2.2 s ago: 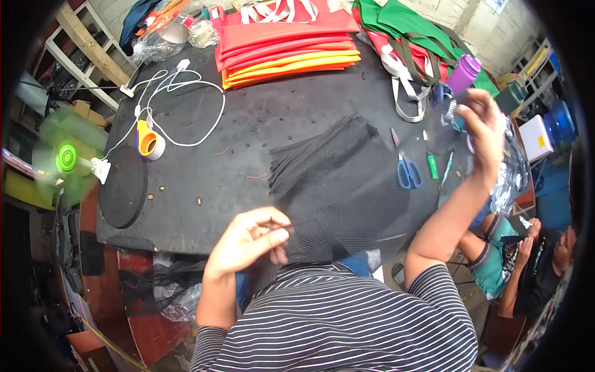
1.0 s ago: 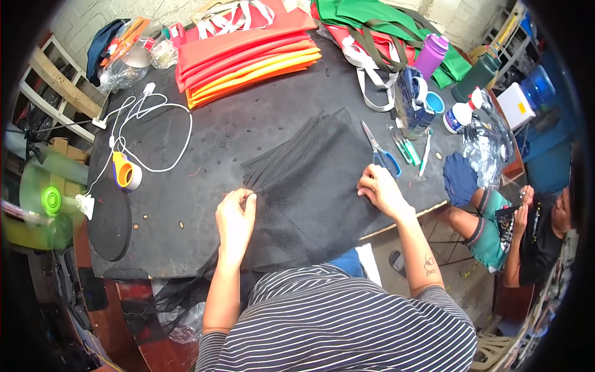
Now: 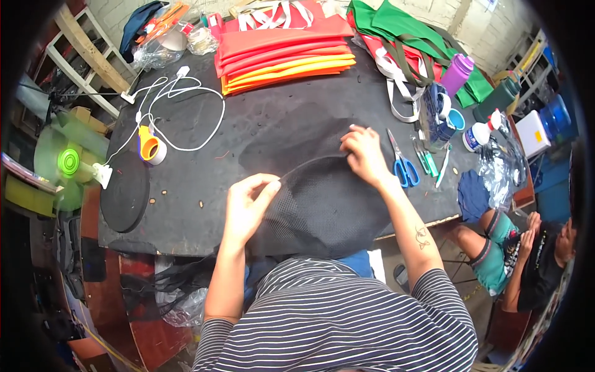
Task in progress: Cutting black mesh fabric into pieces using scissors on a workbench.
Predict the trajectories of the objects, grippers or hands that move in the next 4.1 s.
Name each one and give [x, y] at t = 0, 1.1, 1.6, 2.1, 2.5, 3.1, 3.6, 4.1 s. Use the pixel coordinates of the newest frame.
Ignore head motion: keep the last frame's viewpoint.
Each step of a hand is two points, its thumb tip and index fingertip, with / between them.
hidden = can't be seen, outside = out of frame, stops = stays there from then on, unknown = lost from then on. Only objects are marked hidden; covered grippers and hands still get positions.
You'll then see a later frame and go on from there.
blue-handled scissors: [400, 161] [399, 160] [421, 155] [381, 129] [382, 114] [387, 122] [387, 106] [323, 221]
black mesh fabric: [321, 191] [331, 189] [330, 192] [328, 190] [333, 187] [332, 189] [328, 191] [325, 190]
left hand: [278, 186]/[279, 185] [275, 182]/[276, 186] [271, 187]/[273, 190] [273, 187]/[274, 191] [289, 210]/[296, 196] [299, 223]/[307, 210] [273, 188]/[273, 194] [269, 188]/[273, 191]
right hand: [354, 155]/[346, 149] [398, 172]/[411, 162] [420, 162]/[423, 162] [372, 141]/[384, 137] [371, 122]/[380, 115] [374, 129]/[385, 123] [378, 112]/[391, 111] [319, 228]/[325, 236]

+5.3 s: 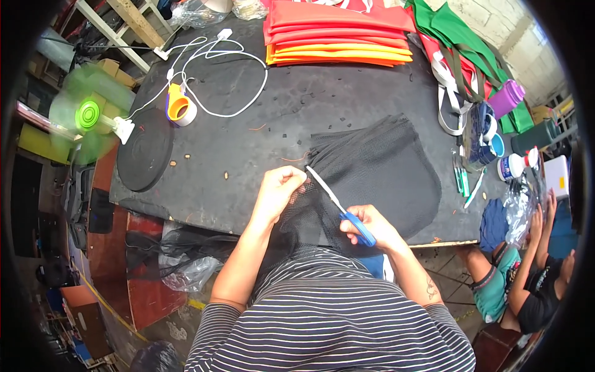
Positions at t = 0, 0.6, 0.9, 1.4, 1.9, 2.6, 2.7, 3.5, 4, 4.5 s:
blue-handled scissors: [344, 212] [343, 214] [346, 211] [353, 205] [485, 103] [487, 115] [477, 116] [483, 119] [370, 209] [351, 221]
black mesh fabric: [361, 186] [360, 187] [361, 186] [359, 187] [381, 187] [385, 194] [379, 193] [376, 196] [363, 186] [361, 185]
left hand: [303, 175]/[307, 179] [305, 177]/[308, 182] [307, 173]/[309, 177] [308, 168]/[311, 173] [348, 161]/[354, 149] [325, 194]/[324, 203] [320, 191]/[320, 201] [305, 202]/[308, 206] [303, 175]/[308, 179] [307, 182]/[311, 185]
right hand: [338, 226]/[346, 230] [336, 229]/[346, 232] [338, 226]/[350, 229] [344, 225]/[357, 222] [454, 121]/[459, 106] [465, 128]/[470, 119] [456, 131]/[461, 122] [463, 138]/[467, 127] [366, 225]/[368, 230] [348, 233]/[352, 242]

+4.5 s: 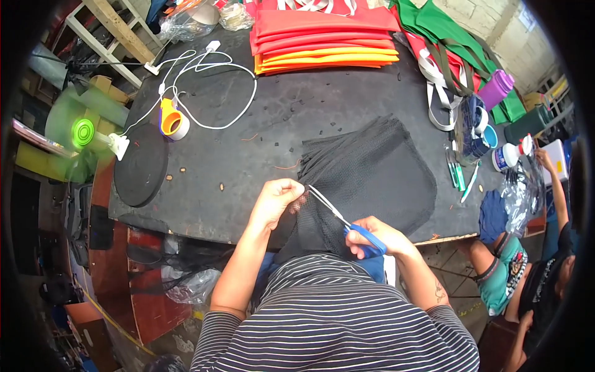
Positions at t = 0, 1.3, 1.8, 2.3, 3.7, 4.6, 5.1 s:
blue-handled scissors: [348, 224] [341, 221] [341, 221] [340, 221] [368, 183] [538, 157] [484, 76]
black mesh fabric: [355, 188] [355, 190] [354, 191] [353, 191] [352, 205] [381, 230] [363, 179]
left hand: [302, 188]/[305, 191] [301, 191]/[304, 187] [301, 191]/[303, 188] [298, 193]/[302, 191] [336, 192]/[334, 186] [286, 305]/[296, 297] [316, 165]/[317, 135]
right hand: [345, 236]/[350, 244] [336, 232]/[343, 239] [335, 233]/[344, 237] [334, 234]/[344, 240] [344, 211]/[353, 196] [524, 162]/[523, 141] [461, 78]/[461, 65]

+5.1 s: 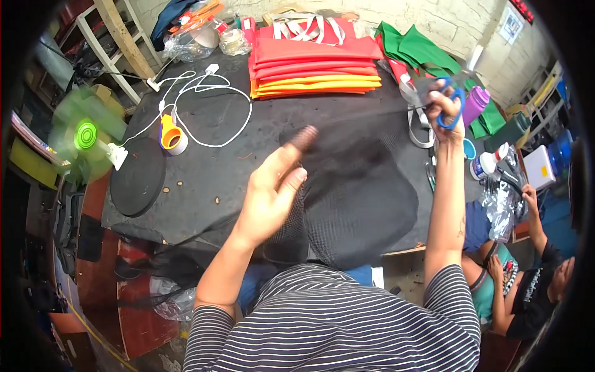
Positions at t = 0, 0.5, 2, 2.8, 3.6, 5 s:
blue-handled scissors: [455, 91] [407, 146] [380, 168] [403, 150] [357, 164] [392, 222]
black mesh fabric: [349, 186] [347, 204] [344, 206] [345, 200] [344, 202] [343, 204]
left hand: [307, 171]/[309, 146] [288, 204]/[301, 198] [291, 201]/[295, 195] [309, 205]/[314, 198] [303, 208]/[309, 199] [290, 195]/[289, 198]
right hand: [434, 95]/[435, 84] [395, 161]/[402, 155] [387, 179]/[391, 173] [390, 152]/[398, 157] [369, 173]/[369, 163] [402, 230]/[412, 225]

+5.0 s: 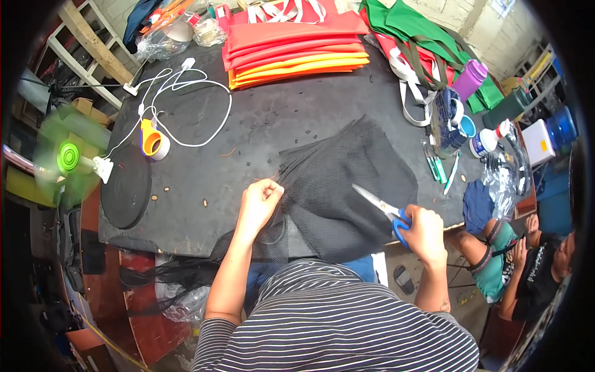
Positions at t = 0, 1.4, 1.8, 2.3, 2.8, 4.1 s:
blue-handled scissors: [390, 212] [315, 218] [313, 220] [313, 220] [311, 77] [429, 109]
black mesh fabric: [337, 195] [331, 192] [328, 192] [327, 196] [274, 195] [342, 194]
left hand: [279, 191]/[279, 193] [278, 189]/[280, 193] [276, 190]/[277, 195] [274, 193]/[274, 197] [243, 134]/[248, 130] [278, 201]/[286, 207]
right hand: [402, 220]/[412, 214] [310, 231]/[320, 235] [306, 235]/[318, 236] [305, 237]/[320, 235] [278, 121]/[290, 98] [409, 130]/[404, 117]

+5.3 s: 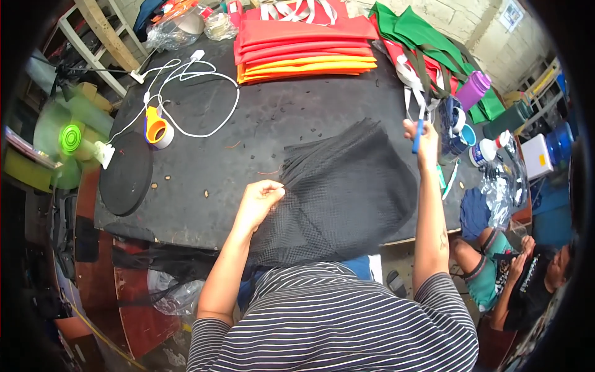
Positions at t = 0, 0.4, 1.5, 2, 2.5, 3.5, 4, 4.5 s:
blue-handled scissors: [420, 124] [336, 219] [320, 221] [332, 195] [320, 185] [309, 208] [319, 175] [512, 136]
black mesh fabric: [339, 197] [331, 197] [329, 198] [319, 201] [310, 208] [313, 203] [302, 218] [351, 207]
left hand: [285, 191]/[286, 189] [282, 191]/[286, 188] [281, 197]/[282, 191] [283, 196]/[284, 183] [279, 196]/[280, 177] [272, 188]/[274, 185] [291, 189]/[290, 182] [269, 241]/[274, 236]
right hand: [404, 126]/[411, 129] [334, 232]/[337, 238] [315, 234]/[324, 239] [323, 216]/[323, 213] [304, 212]/[313, 197] [301, 234]/[326, 218] [293, 209]/[300, 190] [497, 151]/[488, 121]

